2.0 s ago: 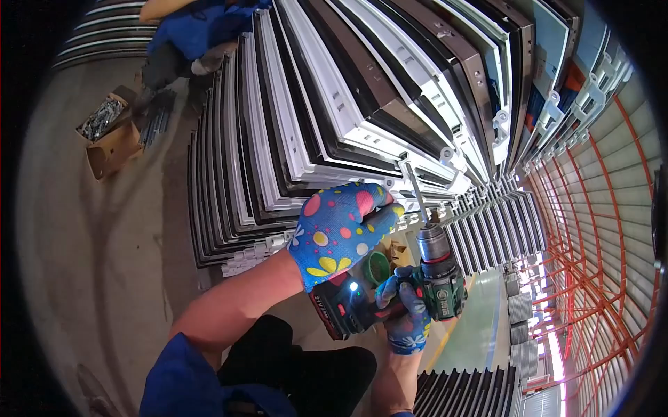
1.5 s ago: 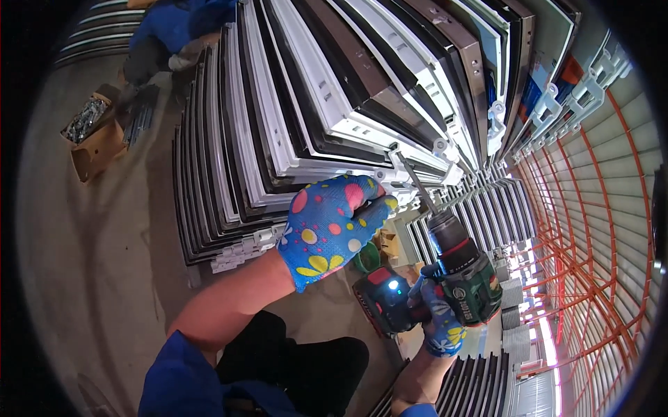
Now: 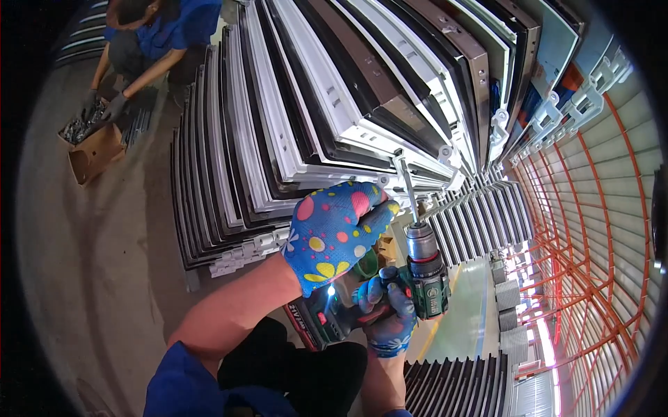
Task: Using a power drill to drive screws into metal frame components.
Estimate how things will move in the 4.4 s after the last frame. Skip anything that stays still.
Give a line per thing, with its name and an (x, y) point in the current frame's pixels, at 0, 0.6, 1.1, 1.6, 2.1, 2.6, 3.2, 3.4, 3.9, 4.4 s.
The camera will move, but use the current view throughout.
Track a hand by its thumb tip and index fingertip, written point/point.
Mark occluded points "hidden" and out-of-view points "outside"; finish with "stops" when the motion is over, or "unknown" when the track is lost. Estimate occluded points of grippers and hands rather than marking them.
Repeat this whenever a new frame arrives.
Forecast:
green and black cordless drill: (426, 279) (455, 282) (438, 273) (433, 284) (437, 298) (456, 285) (452, 285) (453, 286) (434, 280) (431, 286)
right hand: (395, 289)/(388, 273) (414, 287)/(415, 275) (407, 286)/(399, 269) (394, 282)/(398, 267) (396, 292)/(406, 280) (415, 289)/(415, 279) (410, 289)/(411, 281) (410, 290)/(411, 281) (399, 289)/(395, 273) (393, 284)/(393, 274)

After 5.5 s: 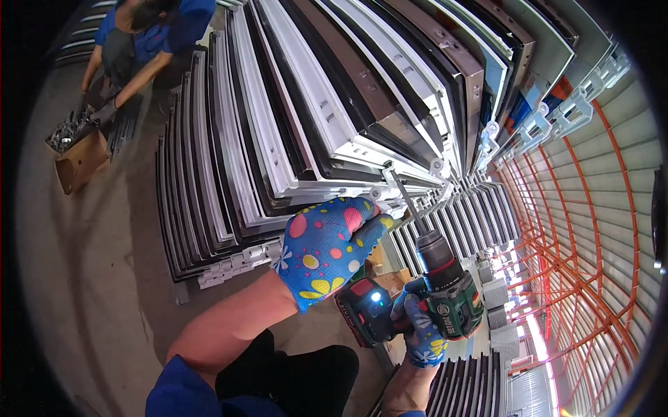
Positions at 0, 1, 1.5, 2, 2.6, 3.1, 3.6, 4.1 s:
green and black cordless drill: (450, 294) (466, 283) (463, 286) (464, 283) (454, 284) (415, 283) (406, 316) (386, 327)
left hand: (381, 225)/(375, 215) (382, 225)/(374, 213) (376, 224)/(367, 211) (371, 222)/(364, 212) (373, 222)/(366, 212) (318, 227)/(318, 225) (320, 249)/(319, 239) (219, 329)/(219, 319)
right hand: (408, 299)/(410, 287) (425, 296)/(434, 280) (427, 293)/(434, 278) (427, 291)/(430, 279) (419, 292)/(422, 281) (384, 289)/(389, 275) (373, 323)/(379, 301) (365, 325)/(367, 315)

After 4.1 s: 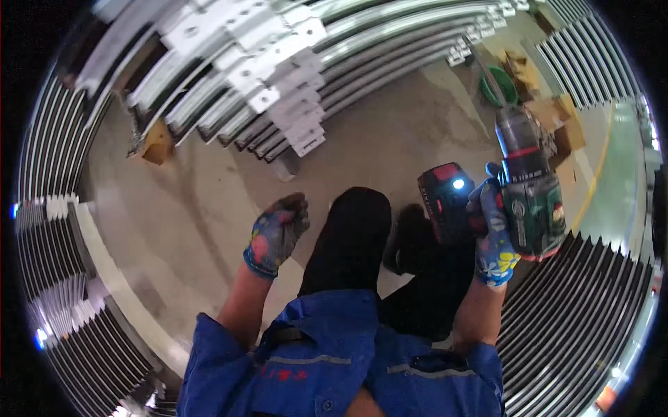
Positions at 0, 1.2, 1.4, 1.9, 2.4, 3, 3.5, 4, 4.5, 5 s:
green and black cordless drill: (525, 198) (552, 245) (554, 236) (495, 231) (468, 219) (450, 215) (491, 191) (479, 71) (465, 48) hidden
left hand: (290, 210)/(297, 195) (330, 138)/(348, 147) (345, 135)/(360, 145) (353, 125)/(367, 131) (341, 111)/(361, 122) (316, 133)/(322, 143) (225, 106)/(242, 79) (190, 6)/(182, 6) (199, 4)/(198, 3) (207, 2)/(206, 1)
right hand: (487, 188)/(493, 167) (538, 222)/(537, 201) (543, 223)/(541, 199) (482, 242)/(499, 210) (442, 249)/(443, 226) (433, 227)/(435, 212) (412, 211)/(410, 188) (387, 105)/(394, 88) (371, 93)/(380, 73) (475, 51)/(477, 15)

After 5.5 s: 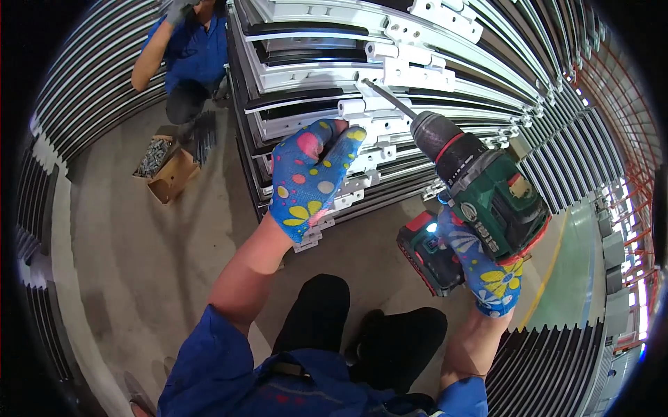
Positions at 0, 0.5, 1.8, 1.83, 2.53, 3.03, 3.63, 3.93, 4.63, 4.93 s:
green and black cordless drill: (480, 195) (469, 199) (464, 208) (463, 207) (469, 201) (499, 178) (506, 181) (507, 182) (473, 205) (447, 202)
left hand: (356, 138)/(347, 130) (352, 137)/(342, 124) (353, 132)/(343, 123) (353, 133)/(343, 123) (354, 132)/(343, 125) (364, 133)/(355, 128) (373, 136)/(363, 131) (373, 135)/(365, 131) (351, 134)/(343, 118) (351, 112)/(360, 87)
right hand: (452, 212)/(456, 192) (447, 208)/(453, 188) (435, 216)/(444, 192) (434, 216)/(443, 193) (436, 213)/(441, 195) (476, 199)/(478, 181) (477, 203)/(479, 187) (478, 208)/(478, 192) (434, 221)/(439, 207) (415, 220)/(421, 203)

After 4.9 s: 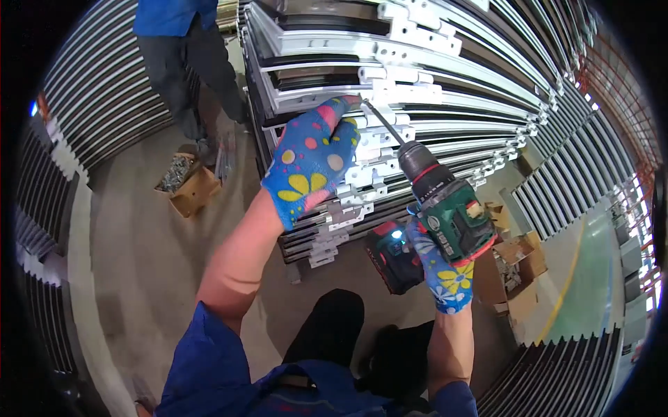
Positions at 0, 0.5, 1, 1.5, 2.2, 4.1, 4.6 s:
green and black cordless drill: (444, 211) (431, 207) (426, 212) (453, 237) (482, 294) (452, 291) (423, 280)
left hand: (350, 132)/(358, 109) (345, 117)/(344, 105) (343, 112)/(342, 103) (322, 157)/(325, 145) (329, 278)/(336, 273) (330, 262)/(332, 264) (352, 218)/(363, 221)
right hand: (414, 228)/(419, 212) (410, 223)/(412, 212) (403, 237)/(409, 220) (421, 255)/(427, 236) (457, 298)/(462, 288) (439, 304)/(449, 288) (417, 300)/(416, 282)

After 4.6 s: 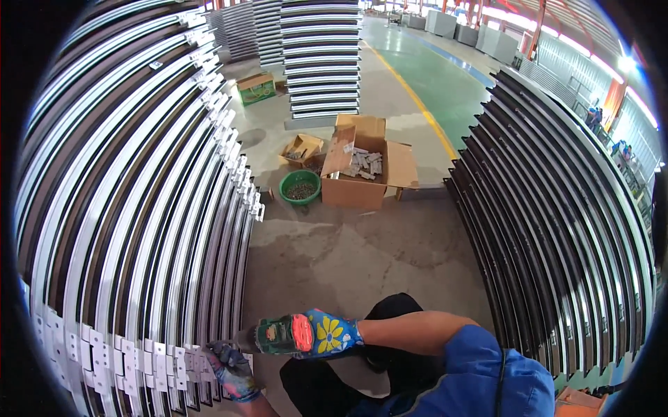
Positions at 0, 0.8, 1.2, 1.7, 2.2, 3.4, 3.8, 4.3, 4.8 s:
green and black cordless drill: (280, 336) (293, 343) (294, 359) (285, 354) (234, 325) (191, 312) (198, 309) (189, 318) (181, 323)
left hand: (203, 352)/(209, 345) (205, 371)/(214, 373) (187, 392)/(188, 392) (184, 403)/(183, 401) (134, 396)/(130, 389) (115, 373)/(113, 374) (114, 376)/(112, 375) stops
right hand: (296, 354)/(278, 343) (308, 357)/(286, 355) (299, 367)/(285, 367) (290, 366)/(269, 369) (237, 361)/(218, 349) (195, 347)/(188, 339) (201, 346)/(191, 336) (192, 352)/(184, 341) (186, 355)/(179, 349)

